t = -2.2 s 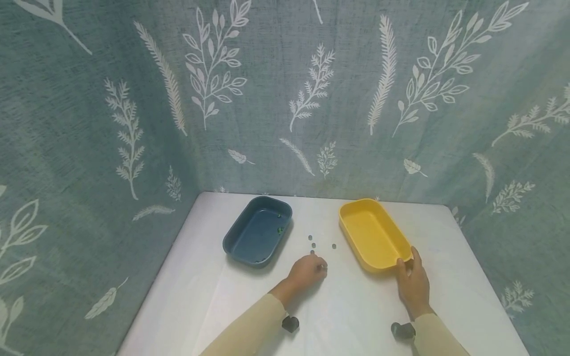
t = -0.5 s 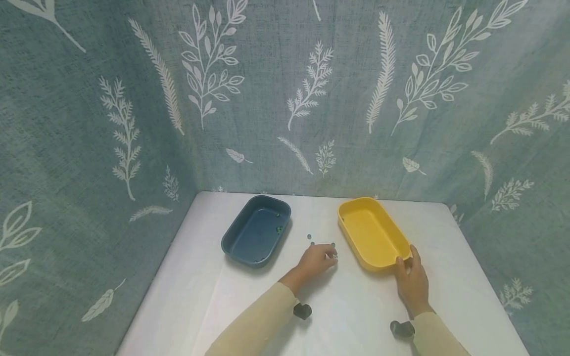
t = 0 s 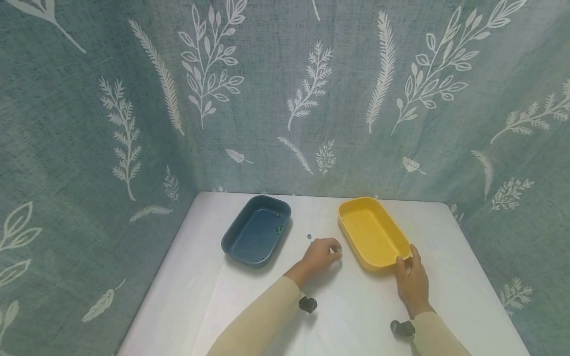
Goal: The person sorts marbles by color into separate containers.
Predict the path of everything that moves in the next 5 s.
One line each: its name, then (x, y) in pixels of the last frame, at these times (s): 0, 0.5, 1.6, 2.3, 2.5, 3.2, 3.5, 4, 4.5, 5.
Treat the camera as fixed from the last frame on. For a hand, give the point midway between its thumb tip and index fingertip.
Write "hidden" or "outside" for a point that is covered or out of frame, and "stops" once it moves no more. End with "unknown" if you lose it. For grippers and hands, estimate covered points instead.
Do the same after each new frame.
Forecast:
green glass marble: (337, 252) (341, 247) (350, 239) (352, 240) (359, 250) (359, 250) (359, 250) hidden hidden hidden
left hand: (334, 250) (337, 247) (346, 239) (348, 239) (347, 239) (328, 242) (319, 246) (306, 254) stops

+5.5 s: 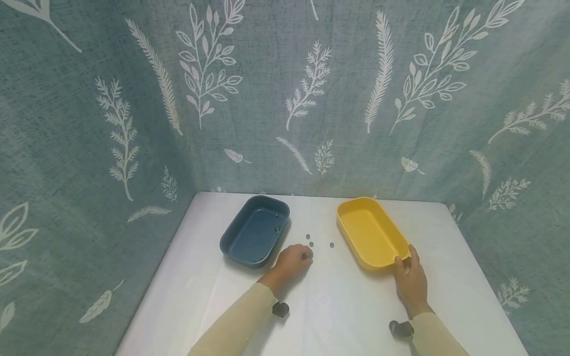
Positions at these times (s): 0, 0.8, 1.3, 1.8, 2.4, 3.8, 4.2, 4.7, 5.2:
green glass marble: (306, 256) (314, 254) (326, 249) (336, 246) (347, 243) (364, 258) hidden hidden hidden
left hand: (304, 257) (311, 255) (322, 249) (332, 246) (342, 244) (323, 243) (315, 244) (308, 244) (302, 242)

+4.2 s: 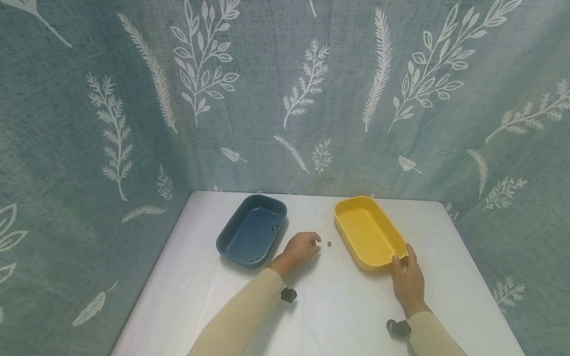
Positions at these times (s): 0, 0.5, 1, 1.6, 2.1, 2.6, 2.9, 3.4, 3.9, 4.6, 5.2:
green glass marble: (305, 235) (305, 235) (305, 235) (305, 235) (305, 235) (304, 235) (304, 235) (308, 236) (318, 239) (333, 245) (347, 245)
left hand: (312, 243) (306, 244) (299, 241) (299, 233) (300, 233) (299, 235) (299, 234) (304, 236) (314, 238) (329, 245) (344, 244)

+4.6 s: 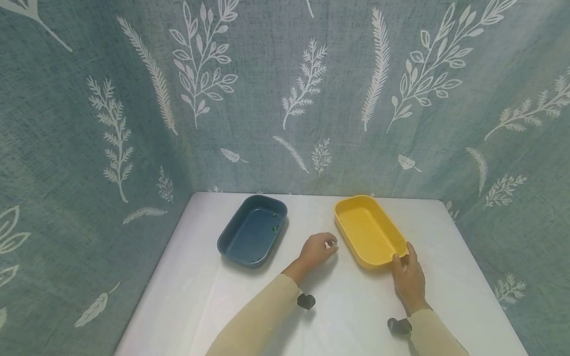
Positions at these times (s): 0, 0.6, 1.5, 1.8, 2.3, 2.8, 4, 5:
green glass marble: (333, 244) (347, 244) (358, 249) (361, 253) hidden hidden hidden hidden
left hand: (329, 244) (344, 243) (355, 250) (354, 251) (341, 247) (317, 245) (304, 241) (305, 242)

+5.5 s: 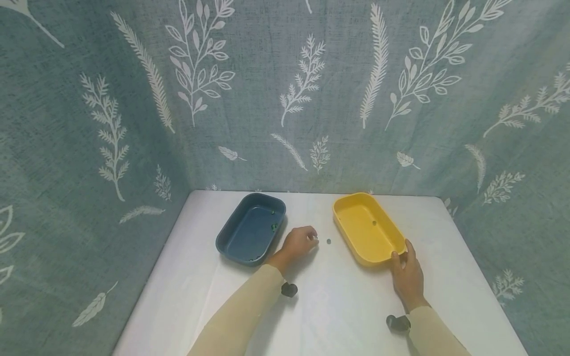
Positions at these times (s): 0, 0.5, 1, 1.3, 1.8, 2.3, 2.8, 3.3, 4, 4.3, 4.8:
green glass marble: (313, 238) (322, 238) (331, 238) (338, 239) (345, 243) (349, 247) (353, 248) (357, 247) (362, 254) hidden hidden
left hand: (309, 238) (317, 236) (327, 237) (334, 239) (341, 242) (345, 248) (349, 248) (352, 248) (338, 247) (324, 247) (314, 246)

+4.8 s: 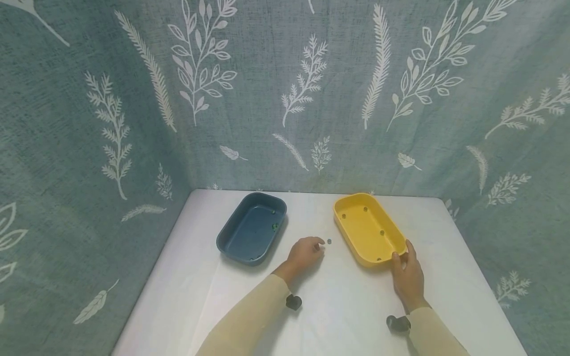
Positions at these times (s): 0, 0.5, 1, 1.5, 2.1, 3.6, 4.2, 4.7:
green glass marble: (330, 241) (330, 241) (327, 242) (324, 245) (329, 246) (355, 246) (357, 250) hidden
left hand: (316, 246) (321, 243) (322, 244) (320, 246) (324, 248) (350, 248) (351, 249) (341, 249)

